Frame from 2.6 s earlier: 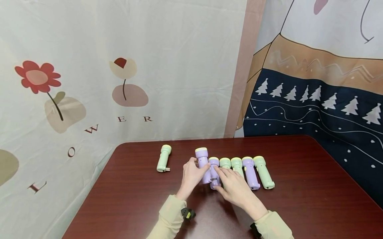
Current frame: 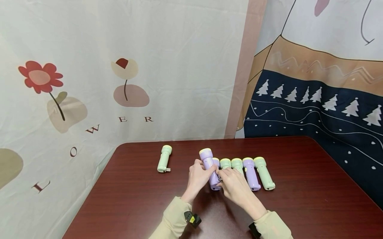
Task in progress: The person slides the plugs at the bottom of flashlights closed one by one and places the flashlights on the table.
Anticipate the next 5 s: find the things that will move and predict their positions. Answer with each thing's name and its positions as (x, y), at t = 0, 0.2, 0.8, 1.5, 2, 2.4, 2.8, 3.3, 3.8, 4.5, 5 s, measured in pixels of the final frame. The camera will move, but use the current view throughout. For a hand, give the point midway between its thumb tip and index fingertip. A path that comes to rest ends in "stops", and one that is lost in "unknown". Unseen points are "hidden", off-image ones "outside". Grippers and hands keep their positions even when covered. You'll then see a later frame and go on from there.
purple flashlight: (210, 167) (209, 167) (209, 167) (210, 168) (210, 169) (209, 169) (208, 169) (199, 169) (197, 173) (202, 174) (202, 174)
left hand: (205, 167) (205, 167) (205, 167) (205, 167) (205, 168) (205, 168) (203, 168) (195, 167) (190, 169) (194, 173) (177, 161)
right hand: (213, 179) (212, 179) (211, 179) (210, 179) (209, 181) (208, 181) (205, 179) (200, 183) (200, 188) (203, 187) unknown

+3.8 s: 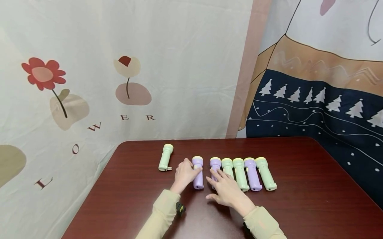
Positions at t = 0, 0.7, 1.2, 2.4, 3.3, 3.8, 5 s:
light green flashlight: (166, 157) (166, 157) (166, 157) (166, 158) (169, 158) (176, 159) (203, 161)
left hand: (191, 168) (196, 172) (178, 160) (161, 156) (165, 156) (171, 156) (196, 159)

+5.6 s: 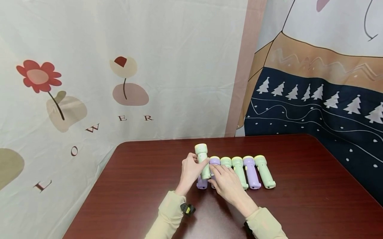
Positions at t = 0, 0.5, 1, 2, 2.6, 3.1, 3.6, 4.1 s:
light green flashlight: (203, 161) (204, 162) (205, 163) (206, 164) (206, 163) (207, 165) (202, 165) (192, 167)
left hand: (198, 159) (199, 160) (200, 162) (200, 162) (201, 162) (201, 164) (197, 163) (188, 165)
right hand: (204, 173) (205, 173) (207, 175) (207, 175) (207, 176) (206, 177) (201, 178) (196, 184)

